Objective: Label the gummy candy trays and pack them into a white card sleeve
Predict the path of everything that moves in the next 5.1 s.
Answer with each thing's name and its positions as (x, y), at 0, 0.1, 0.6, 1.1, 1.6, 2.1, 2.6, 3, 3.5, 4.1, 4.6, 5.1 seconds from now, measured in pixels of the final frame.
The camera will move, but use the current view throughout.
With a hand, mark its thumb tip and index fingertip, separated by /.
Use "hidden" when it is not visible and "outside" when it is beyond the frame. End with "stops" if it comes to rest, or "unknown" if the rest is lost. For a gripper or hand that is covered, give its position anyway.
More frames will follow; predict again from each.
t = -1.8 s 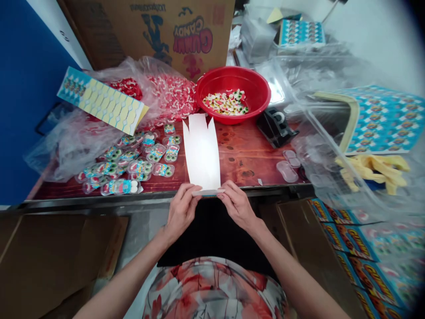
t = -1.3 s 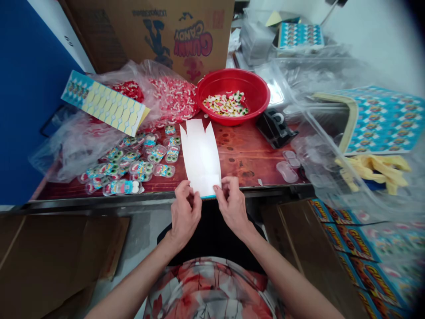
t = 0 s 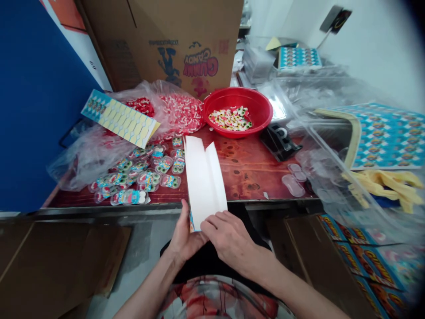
white card sleeve with printed sides: (205, 184) (208, 182) (215, 194) (210, 239) (207, 237) (205, 238) (207, 242) (209, 243) (211, 246) (210, 253) (212, 256) (215, 254)
left hand: (188, 199)/(215, 208) (192, 199)/(216, 206) (197, 212)/(219, 216) (195, 196)/(190, 177) (191, 194)/(186, 176) (190, 193)/(189, 183) (188, 179)/(196, 187) (195, 180)/(190, 177) (198, 180)/(201, 180) (196, 187)/(197, 186) (199, 189)/(201, 190) (186, 175)/(201, 185)
right hand: (213, 233)/(206, 236) (213, 234)/(204, 236) (212, 250)/(211, 253) (215, 239)/(213, 231) (219, 195)/(214, 174) (218, 188)/(216, 182) (211, 180)/(210, 191) (209, 181)/(210, 178) (207, 183)/(207, 182) (215, 180)/(213, 186) (210, 187)/(207, 184) (209, 185)/(209, 188)

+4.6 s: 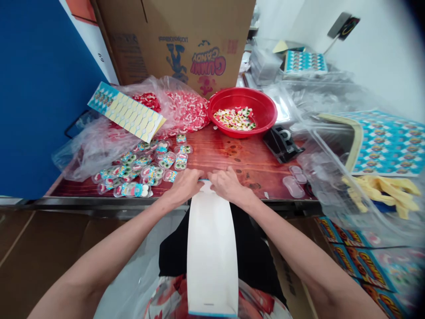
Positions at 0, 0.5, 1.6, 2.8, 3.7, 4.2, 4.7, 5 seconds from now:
white card sleeve with printed sides: (212, 250) (215, 248) (211, 217) (221, 167) stops
stack of labelled gummy candy trays: hidden hidden hidden (187, 145) (173, 160) (171, 162) (169, 186) (157, 176)
stack of labelled gummy candy trays: hidden hidden hidden (164, 166) (155, 196) (155, 200) (155, 201) (151, 200)
left hand: (202, 184)/(204, 185) (191, 170)/(204, 181) (183, 166)/(204, 169) (161, 161)/(159, 161) (148, 189)/(147, 186) (150, 194)/(147, 190) (149, 197)/(147, 192) (142, 199)/(143, 194)
right hand: (213, 184)/(209, 180) (212, 181)/(212, 184) (196, 169)/(193, 168) (189, 159)/(185, 148) (177, 163)/(169, 160) (167, 173)/(170, 170) (170, 191)/(175, 183) (155, 182)/(161, 172)

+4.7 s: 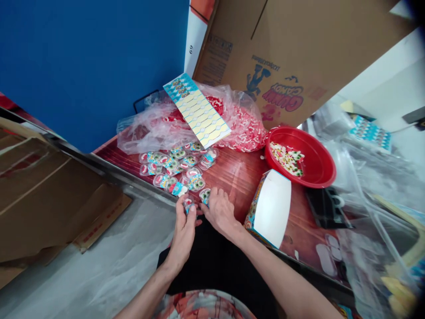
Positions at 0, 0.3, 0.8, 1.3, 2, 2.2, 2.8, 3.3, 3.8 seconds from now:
stack of labelled gummy candy trays: (207, 197) (202, 184) (206, 174) (198, 177) (267, 214) (258, 221) (268, 224) (267, 227) (271, 234)
stack of labelled gummy candy trays: (188, 206) (185, 203) (183, 206) (179, 204) (214, 183) stops
left hand: (194, 205)/(187, 195) (187, 204)/(184, 195) (183, 203)/(181, 196) (181, 201)/(180, 193) (235, 201)/(235, 180) (258, 240)/(262, 205) (256, 232)/(261, 206) (255, 230)/(264, 207) (258, 236)/(269, 226)
right hand: (206, 203)/(212, 196) (199, 189)/(206, 181) (206, 182)/(205, 169) (201, 185)/(196, 172) (273, 227)/(267, 213) (260, 226)/(255, 212) (269, 231)/(257, 207) (268, 227)/(257, 220) (267, 224)/(259, 209)

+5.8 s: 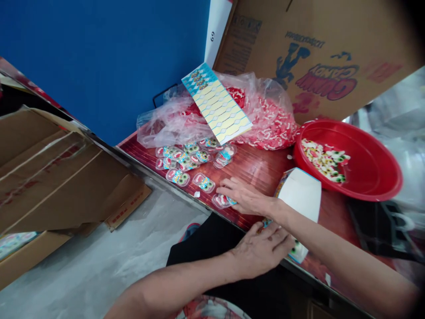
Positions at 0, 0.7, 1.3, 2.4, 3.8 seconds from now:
stack of labelled gummy candy trays: (224, 200) (215, 171) (227, 168) (229, 177) (281, 211)
left hand: (282, 251)/(292, 240) (281, 252)/(293, 240) (278, 250)/(291, 239) (278, 250)/(291, 239) (274, 242)/(292, 237)
right hand: (232, 204)/(220, 196) (216, 178)/(216, 168) (232, 172)/(229, 164) (236, 173)/(228, 174) (287, 224)/(277, 203)

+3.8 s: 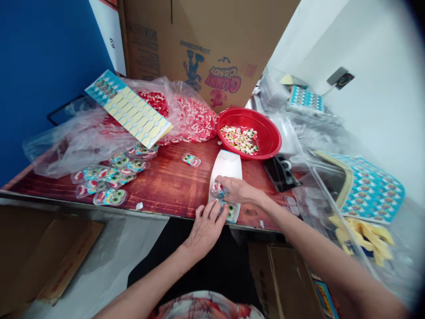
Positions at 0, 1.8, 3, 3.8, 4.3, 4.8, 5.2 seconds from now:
stack of labelled gummy candy trays: (220, 190) (225, 200) hidden hidden (225, 195) stops
stack of labelled gummy candy trays: hidden hidden (134, 166) (176, 180) (186, 164) (160, 172) (166, 200)
left hand: (216, 218)/(227, 207) (217, 217)/(228, 209) (225, 219)/(230, 210) (222, 219)/(228, 210) (222, 218)/(228, 209) (222, 221)/(231, 211) (224, 218)/(232, 205)
right hand: (225, 198)/(216, 184) (224, 193)/(218, 195) (139, 171)/(133, 163) (181, 186)/(175, 179) (193, 167)/(186, 162) (158, 182)/(163, 167) (177, 202)/(168, 195)

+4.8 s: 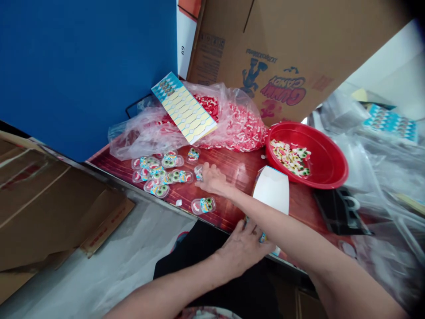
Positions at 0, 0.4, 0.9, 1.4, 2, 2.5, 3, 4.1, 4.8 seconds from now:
stack of labelled gummy candy trays: (201, 174) (203, 204) (189, 181) (189, 180) (265, 196) (269, 195) (269, 196) hidden (265, 197)
right hand: (197, 184)/(204, 169) (214, 210)/(206, 200) (194, 191)/(192, 180) (199, 189)/(195, 175) (271, 206)/(265, 193) (277, 209)/(264, 186) (272, 206)/(262, 191) unknown

